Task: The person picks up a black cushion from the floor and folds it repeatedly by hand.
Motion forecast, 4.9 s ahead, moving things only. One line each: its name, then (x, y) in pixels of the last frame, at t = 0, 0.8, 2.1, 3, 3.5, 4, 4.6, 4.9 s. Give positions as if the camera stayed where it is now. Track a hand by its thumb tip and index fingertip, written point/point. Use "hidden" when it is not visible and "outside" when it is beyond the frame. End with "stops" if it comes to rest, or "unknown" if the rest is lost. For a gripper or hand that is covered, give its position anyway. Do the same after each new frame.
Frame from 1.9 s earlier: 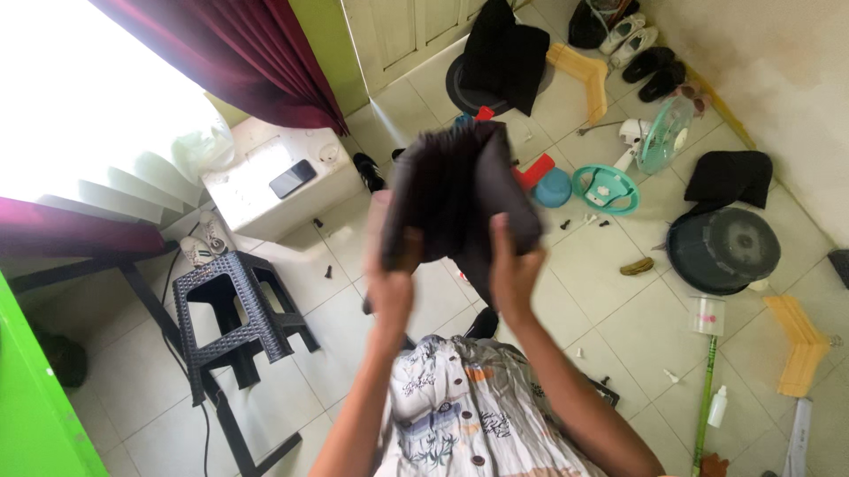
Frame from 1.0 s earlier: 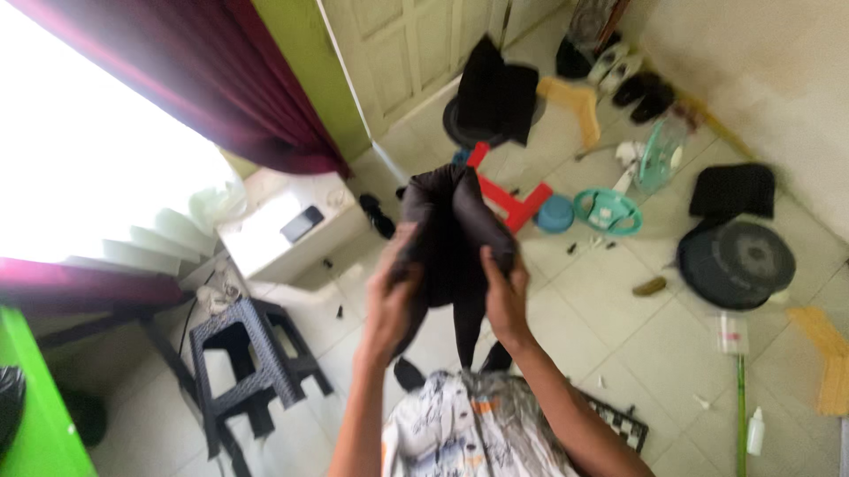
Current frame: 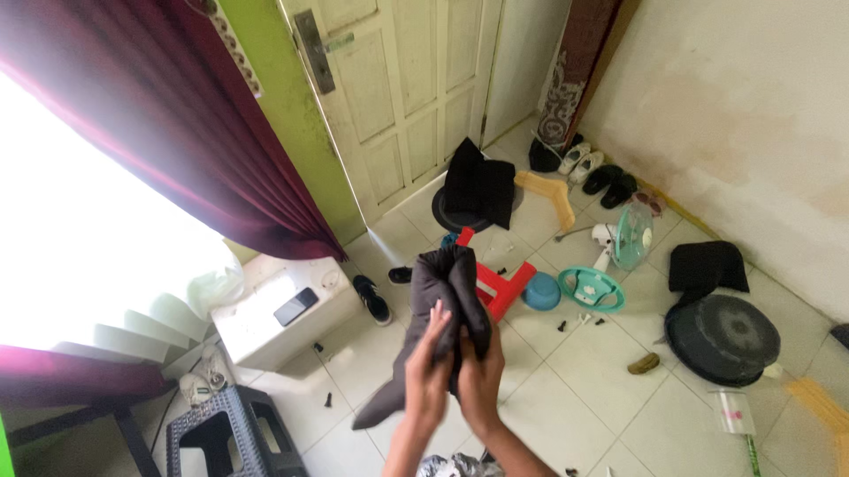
black cushion: (444, 307) (449, 315) (469, 314) (458, 337) (438, 361) (437, 346) (479, 330) (492, 336)
left hand: (428, 348)/(423, 314) (442, 355)/(432, 322) (474, 373)/(471, 331) (356, 369)/(345, 357) (364, 362)/(357, 346) (364, 353)/(348, 327) (428, 342)/(418, 313) (437, 339)/(431, 313)
right hand: (476, 326)/(483, 307) (478, 334)/(485, 316) (482, 345)/(487, 329) (552, 327)/(553, 315) (525, 355)/(534, 354) (498, 355)/(497, 341) (518, 332)/(521, 315) (545, 337)/(545, 319)

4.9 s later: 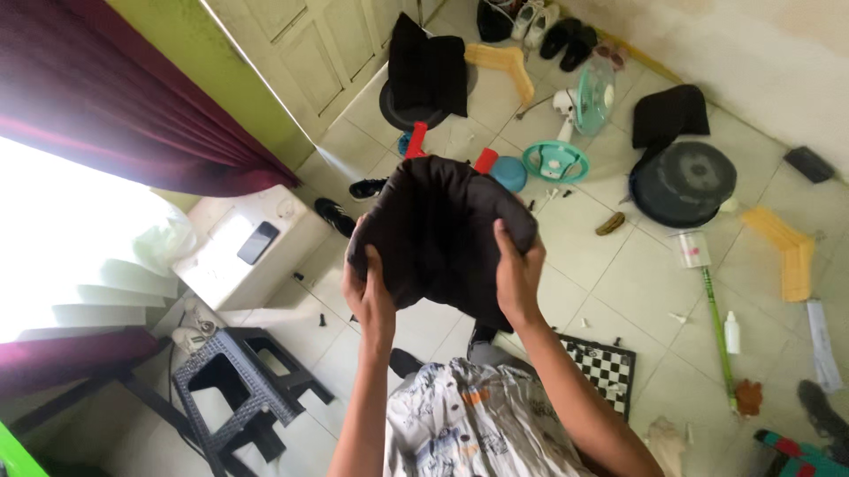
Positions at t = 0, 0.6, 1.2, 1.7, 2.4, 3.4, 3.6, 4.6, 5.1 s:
black cushion: (440, 238) (503, 232) (535, 257) (558, 286) (593, 356) (682, 378) (728, 373) (830, 397) (817, 378)
left hand: (384, 254)/(374, 228) (482, 264)/(471, 231) (456, 232)/(459, 209) (443, 217)/(451, 207) (575, 267)/(595, 266) (716, 368)/(724, 317) (701, 454)/(747, 358) (792, 415)/(827, 361) (792, 366)/(812, 337)
right hand: (495, 228)/(495, 209) (520, 263)/(529, 237) (601, 282)/(601, 270) (673, 386)/(683, 367) (681, 381)/(690, 376) (724, 388)/(719, 368) (762, 413)/(763, 396) (788, 396)/(844, 427) (814, 410)/outside

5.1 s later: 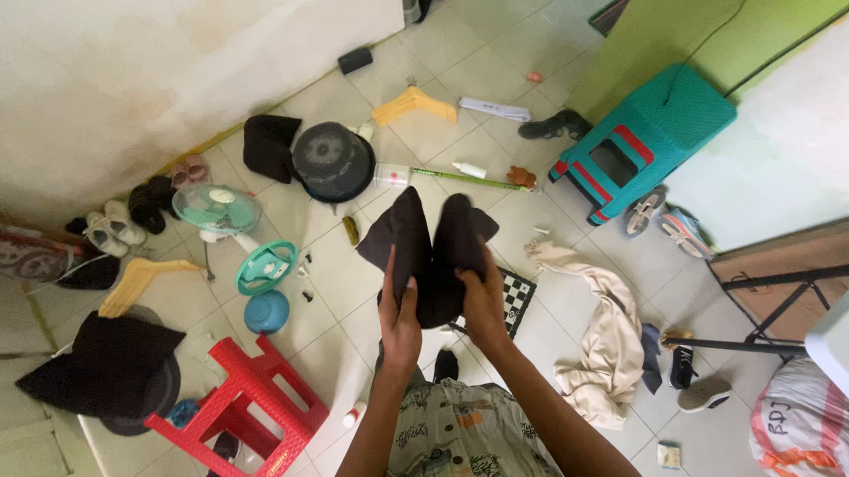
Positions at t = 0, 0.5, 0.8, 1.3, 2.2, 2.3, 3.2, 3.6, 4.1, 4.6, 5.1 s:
black cushion: (432, 258) (419, 246) (405, 234) (395, 240) (404, 235) (403, 235) (419, 206) (383, 178) (386, 182) (378, 199) (379, 199)
left hand: (413, 282)/(398, 248) (369, 260)/(353, 228) (371, 253)/(363, 225) (343, 245)/(324, 226) (361, 230)/(351, 230) (378, 239)/(345, 228) (417, 297)/(419, 273) (356, 203)/(338, 192) (323, 219)/(324, 220) (356, 235)/(347, 221) (365, 233)/(355, 220)
right hand: (457, 272)/(471, 233) (459, 253)/(467, 214) (446, 247)/(448, 206) (441, 233)/(460, 196) (400, 289)/(404, 252) (396, 311)/(393, 276) (427, 231)/(434, 217) (408, 273)/(428, 233) (450, 195)/(466, 184) (408, 218)/(444, 196) (410, 226)/(434, 204)

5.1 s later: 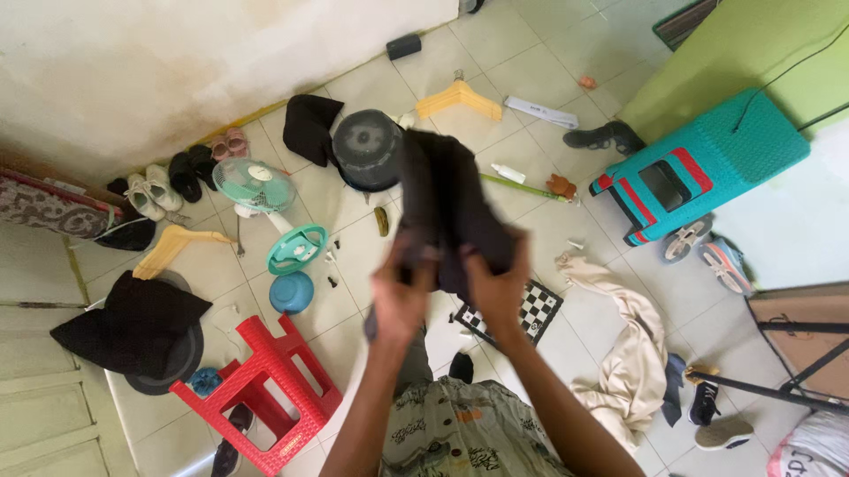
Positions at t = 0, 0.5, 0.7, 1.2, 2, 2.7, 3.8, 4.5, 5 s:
black cushion: (444, 219) (448, 251) (446, 254) (455, 281) (440, 223) (418, 179) (438, 54) (493, 33) (532, 26)
left hand: (428, 253)/(418, 237) (324, 270)/(317, 256) (307, 277)/(303, 274) (394, 256)/(389, 251) (415, 204)/(397, 172) (413, 145)/(399, 138) (442, 95)/(440, 42) (481, 47)/outside (504, 32)/(504, 3)
right hand: (471, 248)/(499, 228) (565, 243)/(580, 219) (569, 253)/(579, 237) (509, 228)/(517, 233) (421, 225)/(440, 159) (438, 167)/(452, 129) (443, 64)/(487, 42) (519, 51)/(539, 28) (562, 27)/(583, 2)

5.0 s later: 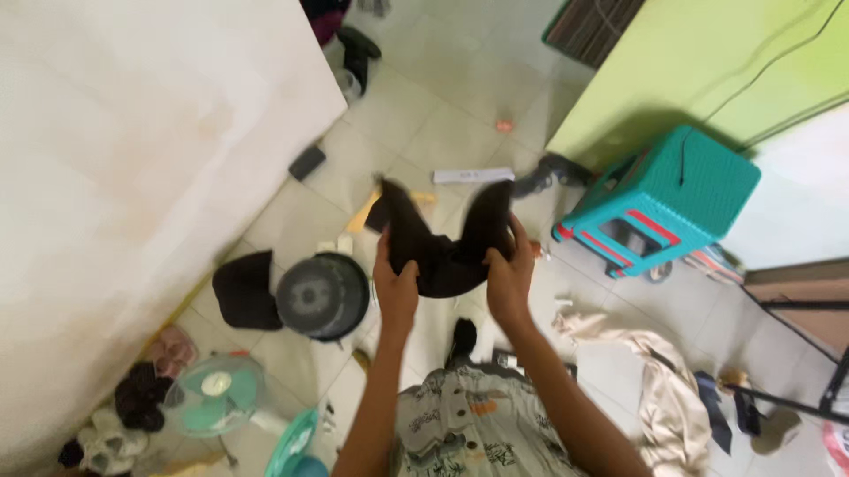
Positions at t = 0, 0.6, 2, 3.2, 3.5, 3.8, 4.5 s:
black cushion: (447, 254) (473, 225) (481, 267) (478, 156) (475, 119) (465, 87) (451, 31)
left hand: (419, 268)/(403, 227) (449, 244)/(453, 205) (443, 223)/(437, 202) (391, 135)/(374, 134) (387, 101)/(372, 99) (383, 74)/(371, 76) (377, 30)/(360, 40)
right hand: (482, 254)/(492, 212) (496, 241)/(503, 201) (524, 267)/(535, 226) (582, 161)/(615, 148) (571, 125)/(600, 115) (559, 96)/(587, 89) (529, 41)/(557, 29)

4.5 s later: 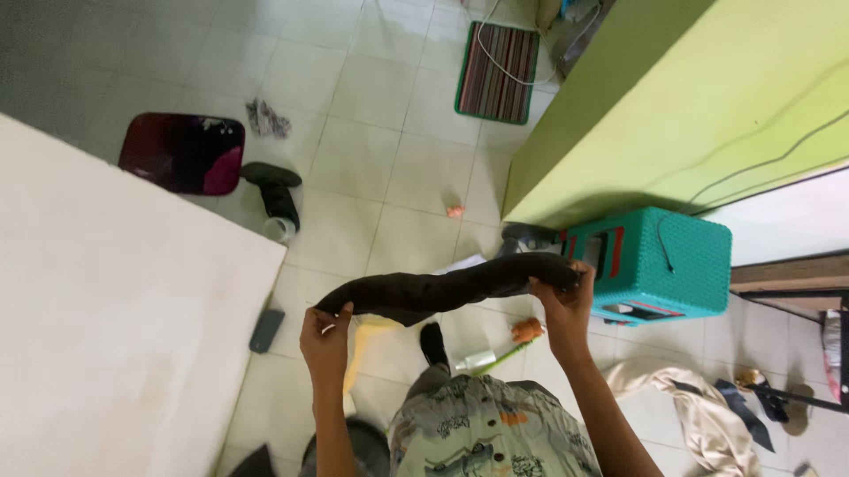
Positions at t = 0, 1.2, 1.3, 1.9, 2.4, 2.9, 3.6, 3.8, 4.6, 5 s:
black cushion: (440, 290) (334, 101) (324, 77) outside outside outside (352, 8) (355, 15) outside outside
left hand: (349, 305)/(334, 323) (148, 85)/(121, 102) (131, 53)/(106, 74) outside outside outside (280, 9)/outside (284, 25)/(293, 24) outside outside
right hand: (534, 282)/(561, 265) (474, 18)/(505, 18) outside outside outside outside outside outside outside outside

